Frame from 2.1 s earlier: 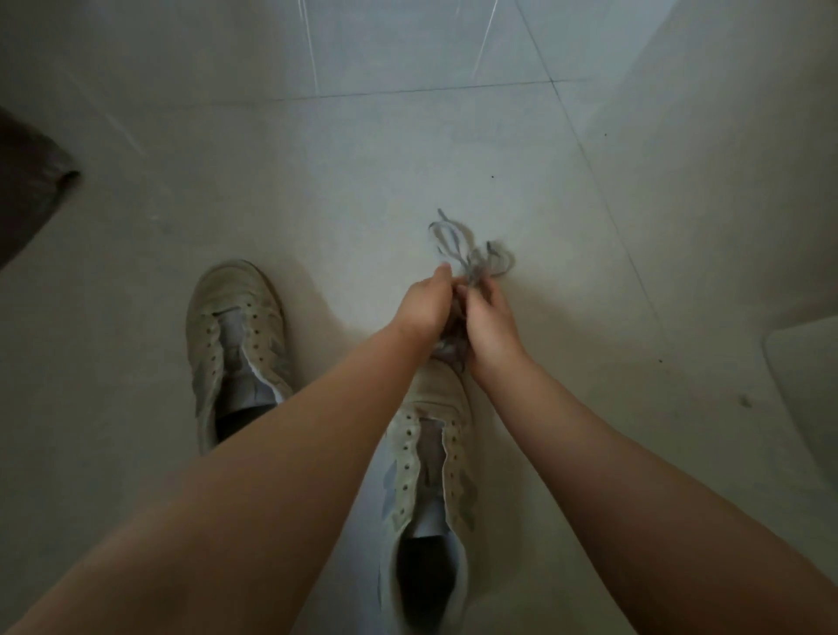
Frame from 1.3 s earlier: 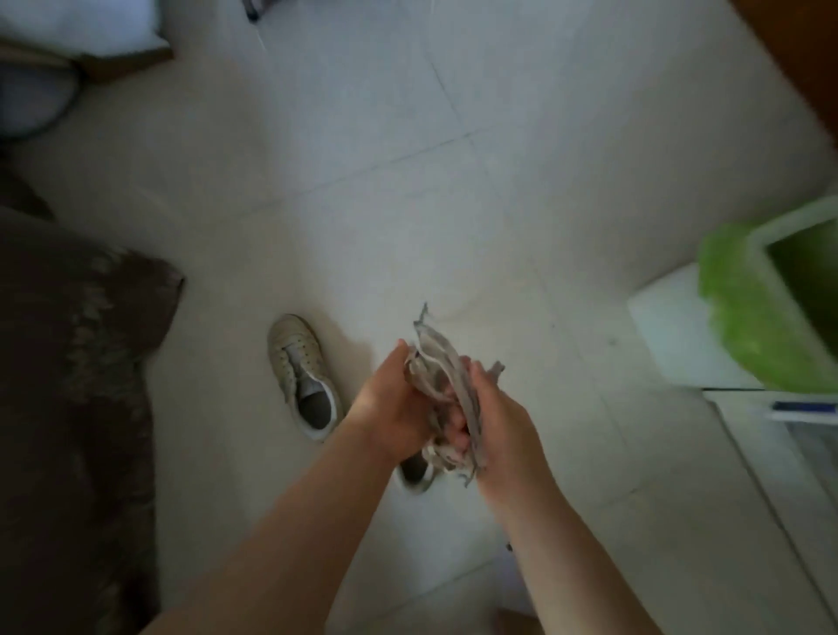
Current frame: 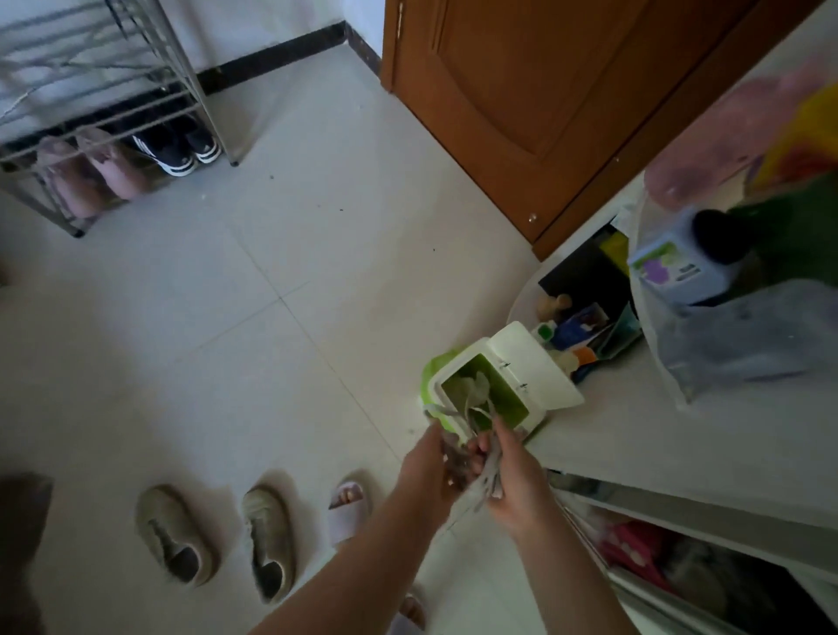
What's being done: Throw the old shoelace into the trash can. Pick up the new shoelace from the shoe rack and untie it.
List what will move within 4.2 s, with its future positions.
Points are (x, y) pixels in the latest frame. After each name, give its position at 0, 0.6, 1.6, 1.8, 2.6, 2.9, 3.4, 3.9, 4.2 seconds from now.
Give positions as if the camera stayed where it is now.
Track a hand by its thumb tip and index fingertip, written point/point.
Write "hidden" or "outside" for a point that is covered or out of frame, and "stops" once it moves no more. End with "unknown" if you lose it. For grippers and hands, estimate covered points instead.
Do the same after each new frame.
grey shoelace bundle: (477, 452) (514, 406) (542, 415) (517, 384) hidden hidden hidden hidden hidden
left hand: (445, 419)/(468, 437) (517, 396)/(531, 388) (508, 387)/(521, 378) (506, 398)/(527, 388) (475, 331)/(489, 331) (297, 70)/(324, 80) outside outside outside
right hand: (492, 414)/(472, 439) (520, 391)/(518, 399) (538, 387)/(538, 385) (514, 376)/(515, 373) (517, 343)/(508, 347) (395, 84)/(388, 91) outside outside outside

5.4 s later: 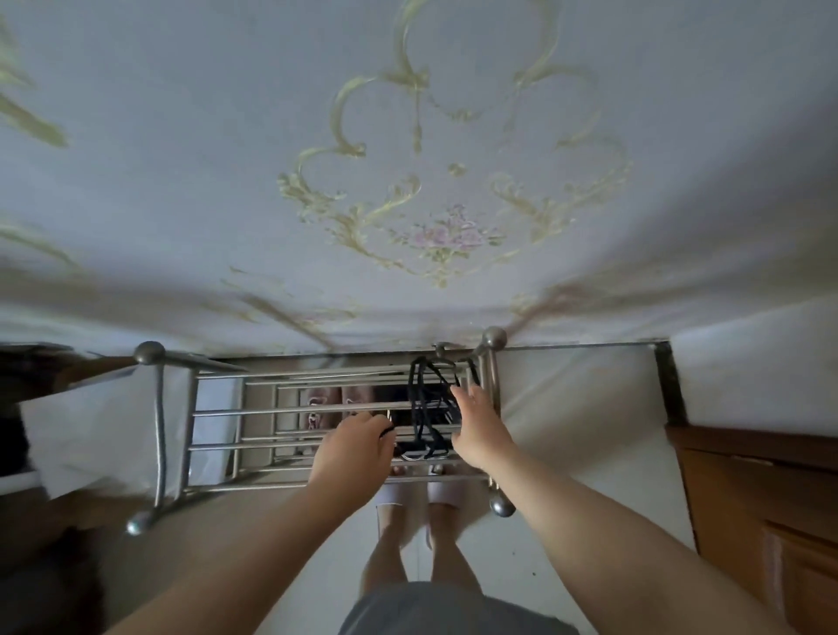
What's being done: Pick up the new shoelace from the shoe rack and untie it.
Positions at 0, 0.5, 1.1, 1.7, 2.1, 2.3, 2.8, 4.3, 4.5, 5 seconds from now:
black shoelace: (426, 403) (414, 412) (400, 427) (407, 499) (355, 473) (353, 470) (422, 547) outside outside outside
black shoelace: (432, 403) (415, 412) (409, 417) (418, 474) (387, 439) (385, 435) (467, 504) outside outside outside
left hand: (392, 422)/(392, 428) (340, 448)/(355, 438) (387, 403)/(427, 426) (389, 510)/(395, 554) (219, 493)/(234, 513) (187, 477)/(205, 491) (375, 453)/(403, 502) outside outside unknown
right hand: (459, 431)/(451, 382) (429, 415)/(430, 408) (397, 469)/(409, 470) (404, 376)/(388, 407) (489, 359)/(469, 368) (509, 362)/(493, 372) (428, 452)/(416, 549) outside outside outside

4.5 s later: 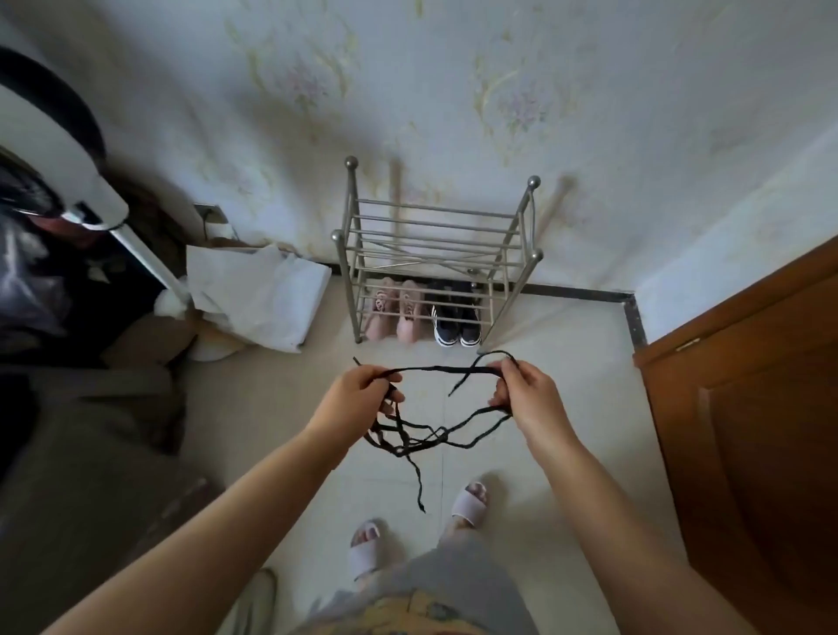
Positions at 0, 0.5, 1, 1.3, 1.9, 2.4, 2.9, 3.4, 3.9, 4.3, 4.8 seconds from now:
black shoelace: (412, 436) (416, 540) outside outside outside outside outside outside outside outside (270, 614)
black shoelace: (443, 432) (475, 481) (419, 557) (388, 573) (297, 605) (327, 587) (343, 612) (338, 585) (330, 571) stops
left hand: (380, 382)/(403, 380) (385, 486)/(391, 478) outside outside outside outside outside outside outside outside/(199, 633) (254, 633)/outside
right hand: (501, 364)/(483, 372) (560, 505)/(541, 506) outside outside outside outside outside outside outside outside (297, 592)/(290, 590)

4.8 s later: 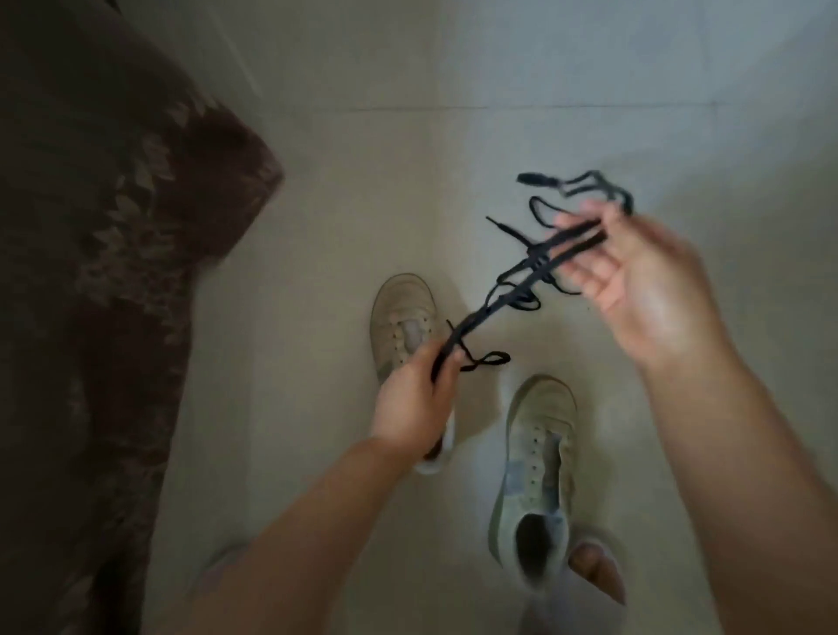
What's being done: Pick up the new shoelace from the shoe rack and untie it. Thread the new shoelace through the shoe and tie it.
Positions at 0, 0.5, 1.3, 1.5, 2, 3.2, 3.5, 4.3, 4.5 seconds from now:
black shoelace: (504, 296) (453, 271) (457, 239) (467, 242) (461, 244) (449, 232) stops
beige sneaker: (406, 343) (406, 343) (406, 343) (406, 343) (406, 343) (411, 387) (408, 383) (400, 376) (405, 371)
left hand: (460, 349)/(461, 356) (446, 222)/(466, 219) (466, 278)/(474, 267) (495, 359)/(510, 338) (508, 388)/(516, 360) (374, 321)/(382, 322) (367, 315)/(373, 325) (405, 308)/(402, 305) (403, 304)/(400, 302)
right hand: (599, 208)/(576, 208) (451, 295)/(454, 301) (524, 288)/(507, 293) (534, 303)/(513, 294) (549, 289)/(553, 317) (420, 330)/(422, 322) (414, 330)/(414, 327) (407, 316)/(405, 313) (407, 309)/(407, 310)

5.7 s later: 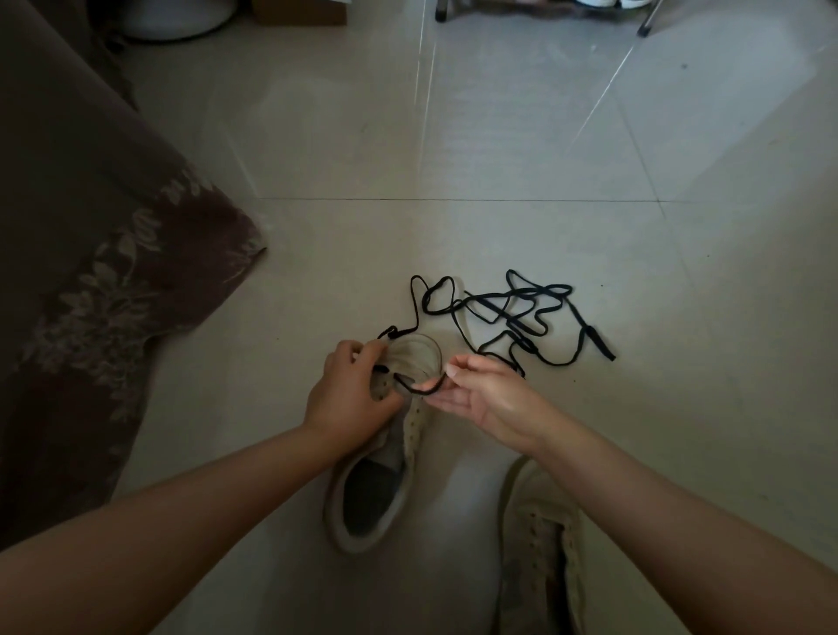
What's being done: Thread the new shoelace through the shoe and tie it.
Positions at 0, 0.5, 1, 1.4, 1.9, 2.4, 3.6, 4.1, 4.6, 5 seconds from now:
black shoelace: (426, 301) (430, 299) (429, 299) (421, 308) (425, 307) (428, 313) (435, 306) (401, 359) (396, 369) (398, 365)
beige sneaker: (382, 448) (376, 476) (383, 450) (377, 469) (375, 468) (377, 462) (395, 456) (392, 458) (392, 462) (393, 465)
left hand: (398, 387)/(384, 339) (437, 414)/(446, 416) (373, 354)/(354, 391) (398, 396)/(390, 397) (408, 391)/(413, 385) (414, 390)/(413, 384) (409, 384)/(409, 393) (341, 378)/(344, 380) (357, 391)/(367, 388) (385, 408)/(366, 407)
right hand: (443, 371)/(436, 371) (458, 385)/(452, 389) (514, 366)/(516, 370) (451, 383)/(440, 380) (428, 384)/(428, 392) (436, 389)/(432, 391) (416, 382)/(440, 373) (414, 387)/(439, 330) (410, 389)/(428, 339) (409, 405)/(444, 356)

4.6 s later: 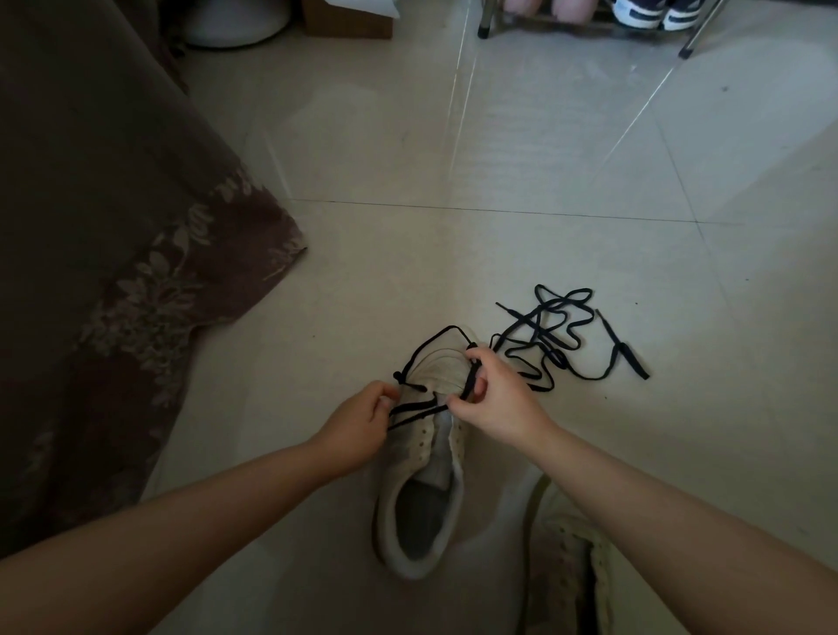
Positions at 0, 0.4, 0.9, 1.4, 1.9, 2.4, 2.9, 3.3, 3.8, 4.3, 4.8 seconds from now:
black shoelace: (429, 373) (432, 369) (428, 379) (440, 365) (446, 365) (467, 334) (467, 342) (444, 390) (453, 414) (461, 381) (463, 410)
beige sneaker: (423, 465) (424, 468) (444, 436) (448, 450) (448, 450) (448, 450) (448, 450) (458, 474) (441, 490) (437, 480) (442, 474)
left hand: (390, 392)/(399, 390) (418, 410)/(398, 408) (401, 389)/(394, 418) (442, 365)/(446, 396) (468, 347)/(466, 339) (469, 331)/(475, 315) (473, 331)/(462, 301) (449, 401)/(452, 344) (440, 421)/(447, 377) (448, 405)/(450, 373) (450, 399)/(451, 349)
right hand: (442, 394)/(462, 346) (441, 409)/(476, 364) (457, 374)/(488, 334) (447, 374)/(432, 360) (468, 345)/(459, 329) (471, 337)/(449, 341) (465, 331)/(447, 345) (461, 375)/(461, 378) (433, 414)/(434, 438) (452, 396)/(431, 391) (487, 397)/(497, 416)

